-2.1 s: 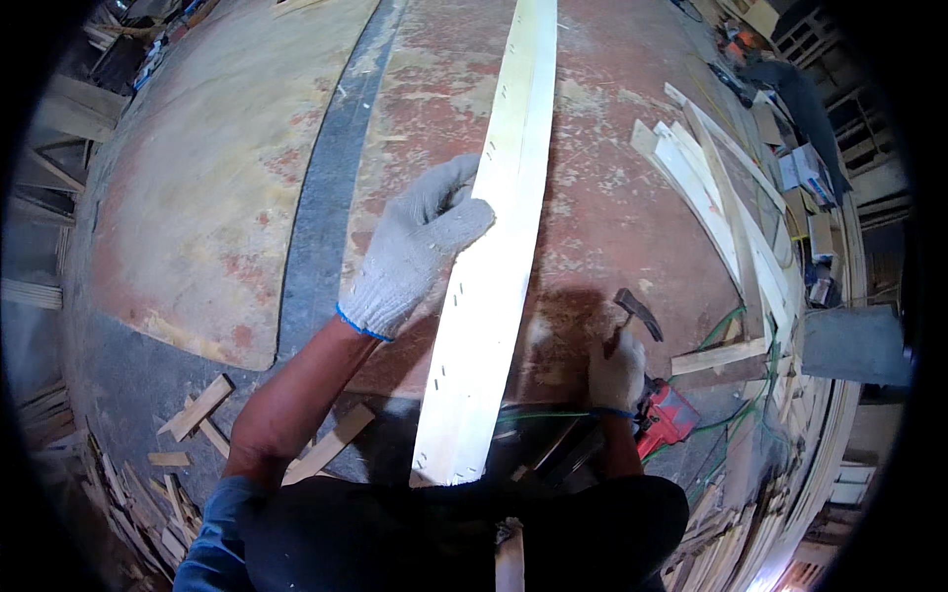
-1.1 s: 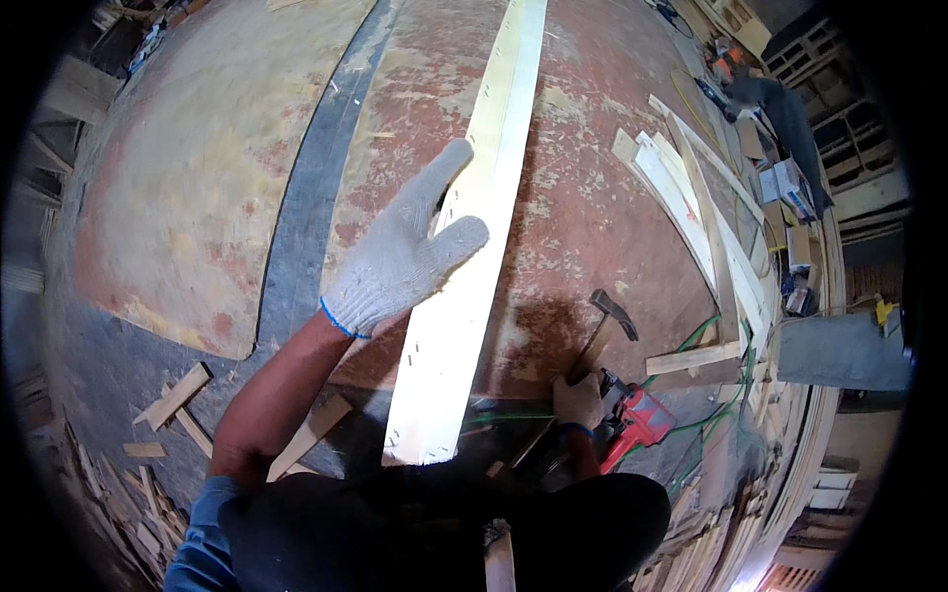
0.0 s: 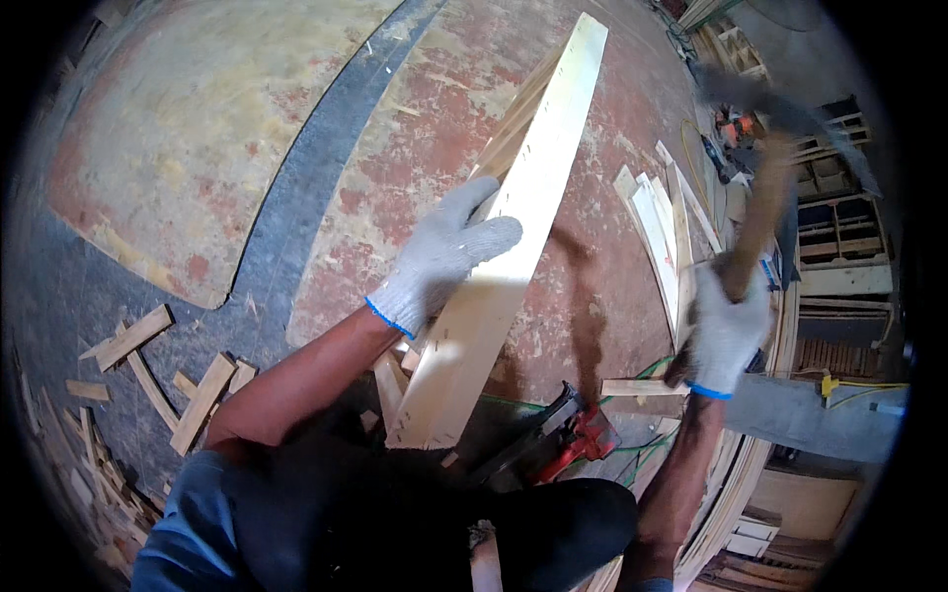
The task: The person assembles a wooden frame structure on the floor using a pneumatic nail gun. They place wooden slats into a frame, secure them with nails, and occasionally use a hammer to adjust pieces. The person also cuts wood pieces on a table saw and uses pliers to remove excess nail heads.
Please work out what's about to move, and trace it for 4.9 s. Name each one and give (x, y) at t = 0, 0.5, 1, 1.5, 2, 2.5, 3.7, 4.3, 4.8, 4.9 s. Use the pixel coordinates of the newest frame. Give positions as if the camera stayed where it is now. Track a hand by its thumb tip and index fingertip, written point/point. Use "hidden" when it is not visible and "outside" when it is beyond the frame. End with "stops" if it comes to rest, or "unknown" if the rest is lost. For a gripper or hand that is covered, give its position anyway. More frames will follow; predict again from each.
slatted wooden frame: (511, 222) (514, 219) (510, 216) (489, 202) (437, 192) (419, 219) (428, 244) (436, 251) (441, 250) (448, 255)
claw hammer with wooden handle: (758, 215) (669, 219) (629, 391) (639, 402) (631, 401) (628, 402) (633, 407) stops
left hand: (513, 224)/(507, 189) (521, 230)/(521, 201) (512, 220)/(473, 155) (514, 174)/(500, 109) (426, 140)/(433, 71) (402, 107)/(421, 89) (471, 354)/(466, 314) (466, 357)/(474, 308) stops
right hand: (706, 266)/(716, 262) (641, 287)/(658, 282) (618, 393)/(615, 404) (618, 415)/(625, 417) (611, 411)/(615, 415) (609, 413)/(619, 414) (508, 385)/(520, 365) (556, 444)/(568, 449) (561, 447)/(554, 455) (564, 446)/(555, 457)

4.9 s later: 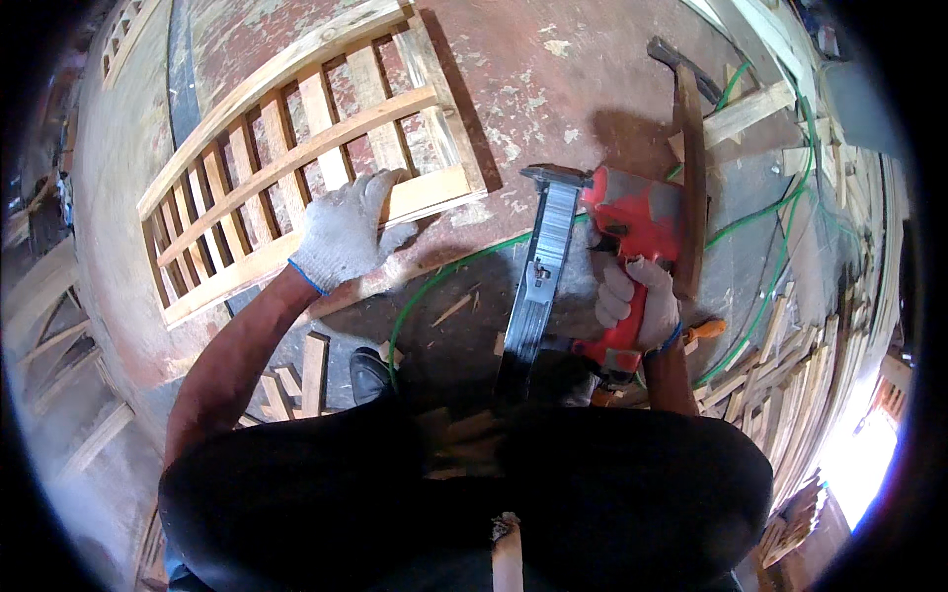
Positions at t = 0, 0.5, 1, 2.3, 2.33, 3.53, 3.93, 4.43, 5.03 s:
slatted wooden frame: (290, 160) (304, 151) (278, 168) (298, 167) (298, 168) (310, 214) stops
red pneumatic nail gun: (600, 255) (736, 306) (765, 338) (591, 239) stops
left hand: (411, 229)/(388, 173) (405, 234)/(389, 175) (404, 231)/(381, 176) (393, 256)/(381, 198) (393, 256)/(380, 198) (390, 125)/(396, 75) (386, 133)/(399, 82) (369, 124)/(399, 78) (375, 122)/(394, 77)
right hand: (638, 262)/(634, 284) (746, 316)/(727, 332) (737, 336)/(716, 347) (632, 252)/(582, 251) (630, 251)/(581, 250) (626, 251)/(616, 277) (626, 251)/(614, 281) (625, 244)/(585, 254) (621, 249)/(587, 262)

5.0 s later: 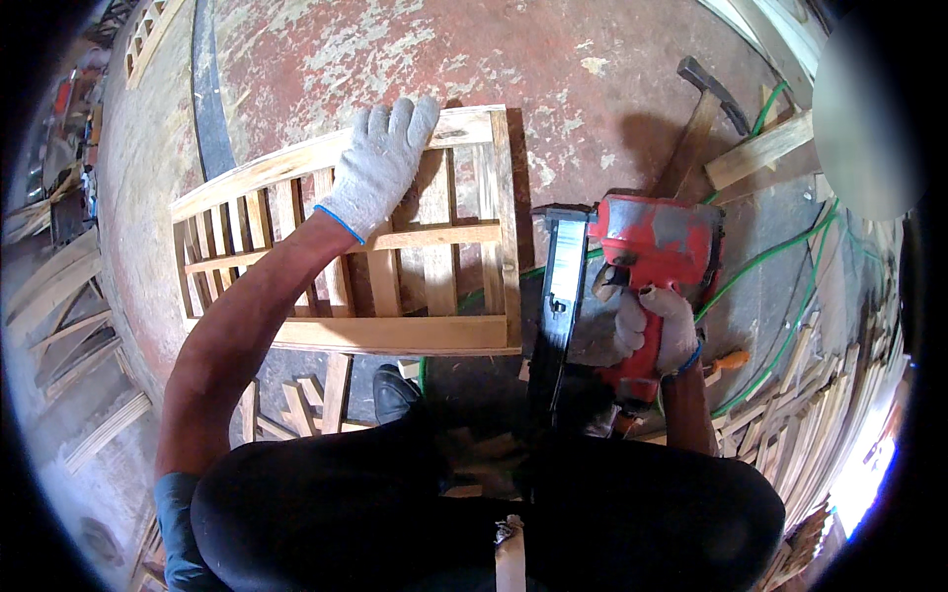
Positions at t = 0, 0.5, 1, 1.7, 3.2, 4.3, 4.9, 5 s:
slatted wooden frame: (341, 240) (344, 236) (346, 233) (345, 232) (343, 236) (326, 119) (340, 98) (337, 99)
red pneumatic nail gun: (628, 281) (623, 217) (616, 206) (615, 206) (608, 222) (666, 272) (606, 192) (597, 189)
left hand: (409, 143)/(428, 97) (409, 140)/(426, 99) (408, 143)/(426, 101) (405, 142)/(424, 98) (408, 145)/(423, 100) (410, 166)/(386, 120) (432, 139)/(390, 124) (432, 139)/(388, 127)
right hand: (655, 289)/(620, 299) (664, 211)/(652, 239) (657, 194)/(652, 233) (655, 199)/(643, 231) (646, 217)/(615, 232) (702, 290)/(682, 291) (636, 189)/(624, 216) (629, 187)/(623, 219)

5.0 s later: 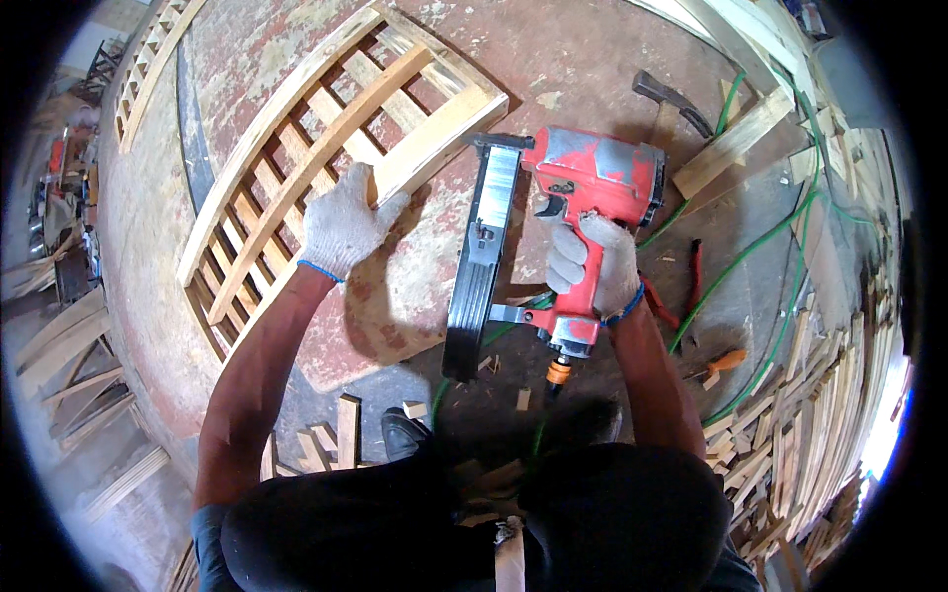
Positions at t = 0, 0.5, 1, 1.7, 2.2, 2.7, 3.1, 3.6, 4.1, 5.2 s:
slatted wooden frame: (315, 166) (308, 173) (309, 174) (351, 174) (339, 186) (331, 198) (326, 198) (326, 206) (323, 213) (315, 185)
red pneumatic nail gun: (560, 222) (548, 227) (562, 295) (584, 210) (571, 257) (541, 264) (553, 273) (505, 310) (502, 310) (488, 280)
left hand: (405, 194)/(365, 186) (402, 198)/(364, 184) (305, 318)/(273, 305) (375, 338)/(341, 335) (374, 334)/(338, 327) (369, 338)/(337, 328) (373, 331)/(339, 320) (378, 325)/(343, 316) (376, 326)/(343, 312) (362, 351)/(329, 360)
right hand: (591, 214)/(589, 246) (581, 219)/(542, 217) (596, 303)/(589, 336) (623, 193)/(605, 218) (605, 253)/(598, 288) (577, 258)/(561, 288) (591, 270)/(562, 289) (535, 306)/(516, 333) (535, 314)/(494, 318) (518, 275)/(476, 283)

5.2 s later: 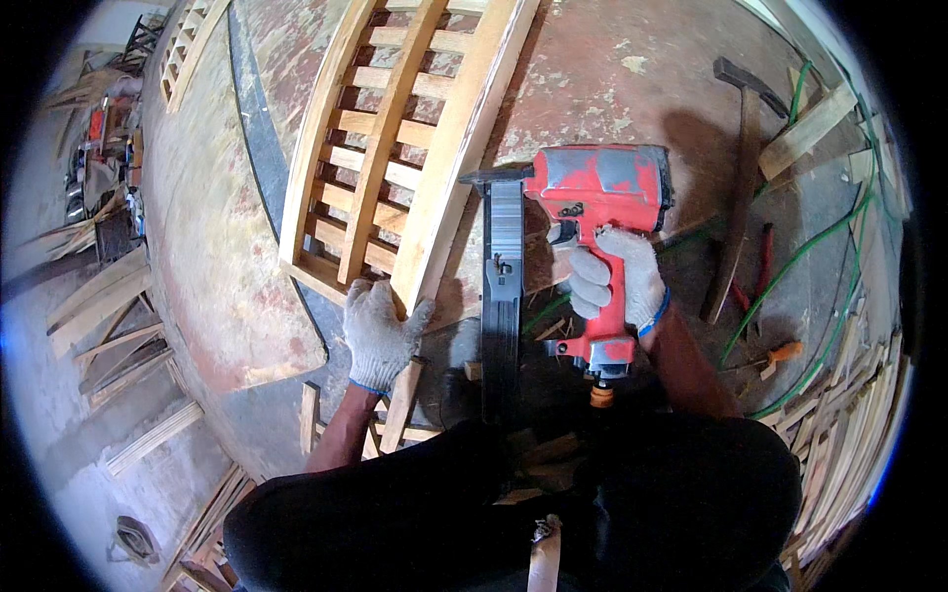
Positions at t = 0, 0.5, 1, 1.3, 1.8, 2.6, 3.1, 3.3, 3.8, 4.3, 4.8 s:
slatted wooden frame: (388, 130) (383, 135) (397, 128) (394, 132) (392, 135) (389, 141) (390, 145) (387, 142) (389, 111) (352, 239) (321, 247)
red pneumatic nail gun: (575, 234) (580, 241) (587, 274) (573, 287) (577, 276) (558, 303) (557, 304) (578, 298) (644, 288) (665, 288) (648, 289)
left hand: (429, 305)/(392, 313) (425, 302)/(391, 312) (455, 291)/(410, 290) (444, 299)/(409, 303) (441, 300)/(411, 301) (460, 185)/(419, 151) (472, 173)/(433, 156) (468, 174)/(432, 155) (393, 267)/(372, 246) (242, 318)/(231, 316) (270, 308)/(255, 317)
right hand: (606, 230)/(561, 236) (610, 236)/(569, 243) (613, 282)/(571, 282) (600, 295)/(558, 299) (606, 279)/(567, 281) (583, 315)/(572, 339) (581, 313)/(579, 339) (605, 302)/(563, 308) (666, 291)/(660, 323) (670, 287)/(658, 299) (661, 288)/(648, 296)

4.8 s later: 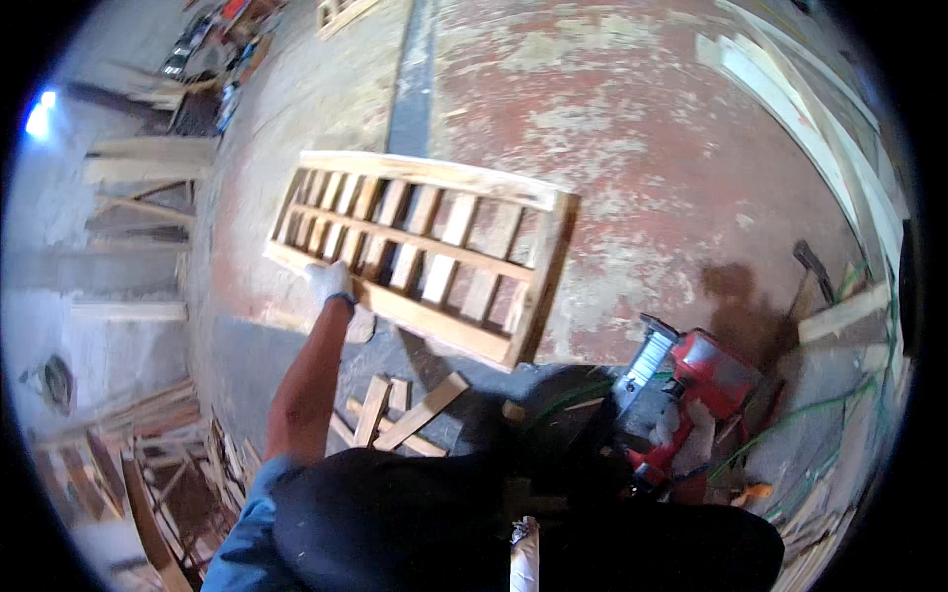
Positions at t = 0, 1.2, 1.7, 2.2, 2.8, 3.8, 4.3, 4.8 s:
slatted wooden frame: (407, 243) (509, 179) (521, 194) (521, 194) (516, 196) (511, 198) (542, 196) (550, 189)
red pneumatic nail gun: (681, 397) (682, 386) (699, 322) (698, 320) (660, 335) (664, 357) (667, 338) (684, 326)
left hand: (333, 270)/(313, 270) (534, 262)/(519, 210) (536, 288)/(516, 243) (537, 290)/(517, 247) (540, 286)/(521, 247) (500, 304)/(489, 251) (537, 317)/(503, 300) (552, 319)/(522, 286)
right hand: (692, 399)/(679, 403) (700, 399)/(684, 424) (719, 327)/(707, 355) (714, 325)/(705, 351) (681, 339)/(671, 367) (678, 360)/(668, 376) (687, 340)/(679, 365) (705, 319)/(690, 336)

